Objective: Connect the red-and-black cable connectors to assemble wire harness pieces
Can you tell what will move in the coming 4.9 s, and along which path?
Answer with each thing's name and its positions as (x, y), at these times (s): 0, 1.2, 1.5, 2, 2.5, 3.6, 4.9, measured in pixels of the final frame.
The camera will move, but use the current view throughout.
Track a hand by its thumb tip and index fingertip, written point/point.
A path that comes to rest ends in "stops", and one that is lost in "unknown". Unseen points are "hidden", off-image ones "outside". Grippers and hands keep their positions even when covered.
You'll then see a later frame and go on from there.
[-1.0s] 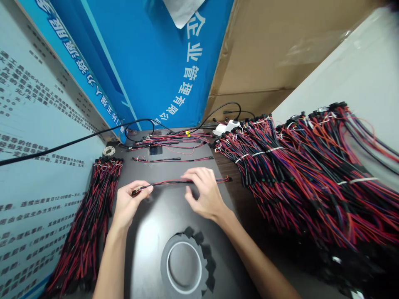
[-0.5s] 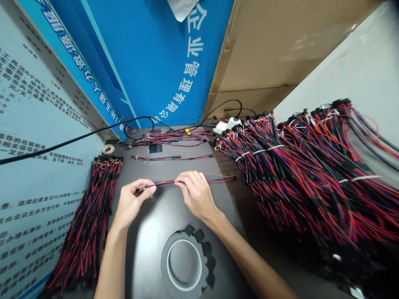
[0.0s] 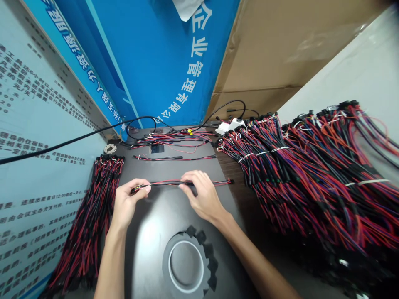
red-and-black wire harness: (181, 183) (179, 177) (180, 178) (177, 175) (179, 175) (178, 171) (178, 170)
left hand: (150, 188)/(148, 188) (147, 187)/(147, 187) (142, 189)/(147, 185) (135, 190)/(141, 186) (129, 189)/(134, 173) (137, 178)/(142, 175) unknown
right hand: (182, 185)/(182, 183) (198, 175)/(195, 172) (194, 178)/(194, 175) (202, 174)/(198, 173) (210, 170)/(204, 169) (217, 165)/(214, 162) (216, 163)/(218, 158)

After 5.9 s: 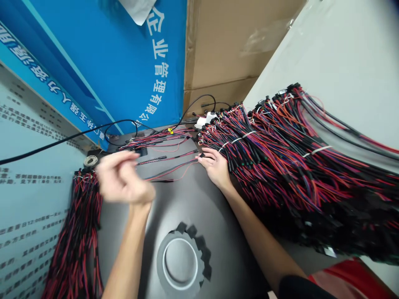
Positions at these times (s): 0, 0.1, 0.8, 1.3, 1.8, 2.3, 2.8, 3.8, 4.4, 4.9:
red-and-black wire harness: (163, 173) (167, 172) (157, 177) (155, 177) (155, 177) (155, 177) (151, 181) (158, 183) stops
right hand: (197, 159)/(202, 151) (196, 159)/(200, 152) (194, 161)/(194, 153) (193, 157)/(192, 154) (195, 154)/(193, 151) (194, 152)/(194, 149) (191, 156)/(192, 150) (190, 154)/(191, 153) stops

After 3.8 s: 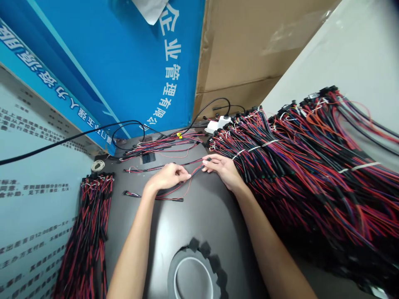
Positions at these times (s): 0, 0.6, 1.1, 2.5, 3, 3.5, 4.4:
left hand: (192, 177)/(189, 181) (195, 170)/(195, 168) (192, 170)/(194, 169) (195, 169)/(194, 174) (195, 169)/(194, 175) (196, 168)/(192, 171) (196, 173)/(194, 180)

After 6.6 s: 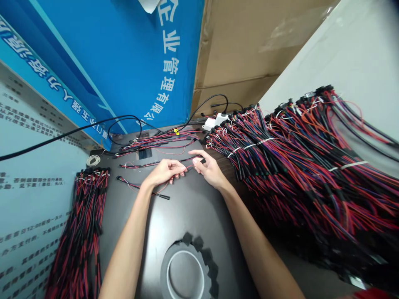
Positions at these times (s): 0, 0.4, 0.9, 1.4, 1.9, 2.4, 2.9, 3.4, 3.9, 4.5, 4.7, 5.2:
red-and-black wire harness: (161, 188) (160, 188) (158, 187) (160, 190) (158, 193) (164, 193) (168, 196) (176, 204) (176, 200) (173, 195) (173, 189) (173, 190)
left hand: (188, 167)/(185, 173) (187, 171)/(184, 172) (189, 171)/(183, 175) (188, 176)/(180, 182) (192, 173)/(184, 175) (185, 184)/(178, 186) (195, 180)/(187, 186) (198, 203)/(195, 182) (186, 195)/(193, 187) (176, 188)/(185, 175) (179, 185)/(184, 168) (192, 195)/(192, 176)
right hand: (192, 161)/(189, 155) (189, 162)/(187, 158) (190, 163)/(187, 159) (189, 161)/(189, 153) (188, 162)/(185, 156) (197, 155)/(197, 148) (197, 155)/(194, 149) (201, 154)/(197, 148) (202, 155)/(199, 150) (208, 153)/(207, 147) stops

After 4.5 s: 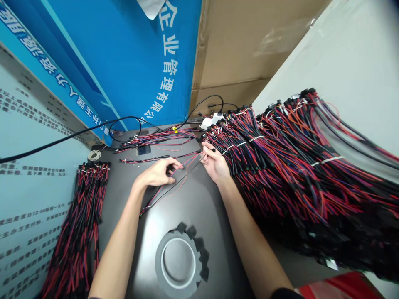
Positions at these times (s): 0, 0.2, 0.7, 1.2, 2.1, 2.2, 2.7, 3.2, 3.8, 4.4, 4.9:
red-and-black wire harness: (170, 188) (170, 182) (169, 182) (170, 169) (166, 169) (164, 169) (165, 171) (163, 170) (165, 168) (159, 170) (156, 170)
left hand: (173, 181)/(182, 170) (175, 178)/(180, 162) (187, 187)/(188, 170) (170, 184)/(172, 171) (155, 185)/(158, 182) (151, 184)/(157, 177) (130, 182)/(128, 177) (123, 179)/(125, 176) (158, 158)/(161, 156) (203, 155)/(197, 160) (200, 158)/(197, 160)
right hand: (203, 149)/(203, 144) (203, 148)/(203, 144) (203, 151)/(203, 147) (212, 144)/(215, 143) (199, 150)/(200, 151) (199, 150)/(200, 151) (196, 153)/(200, 155) (195, 154)/(202, 150) (197, 153)/(200, 152) (199, 149)/(198, 152) (199, 148)/(198, 151)

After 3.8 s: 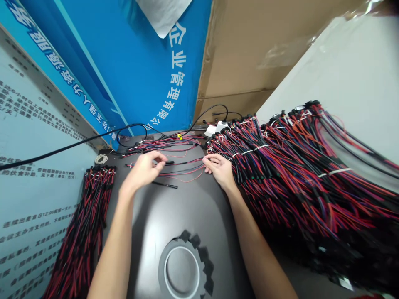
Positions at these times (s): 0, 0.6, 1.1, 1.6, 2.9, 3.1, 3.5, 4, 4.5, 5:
red-and-black wire harness: (170, 174) (164, 176) (161, 175) (163, 176) (165, 168) (164, 169) (163, 188) (161, 183) (160, 183) (158, 184)
left hand: (164, 164)/(166, 162) (208, 162)/(202, 166) (205, 165)/(202, 167) (205, 163)/(203, 168) (203, 160)/(203, 166) (202, 161)/(205, 166) (202, 161)/(203, 168) (201, 163)/(202, 167) (197, 168)/(198, 170) (195, 166)/(196, 169)

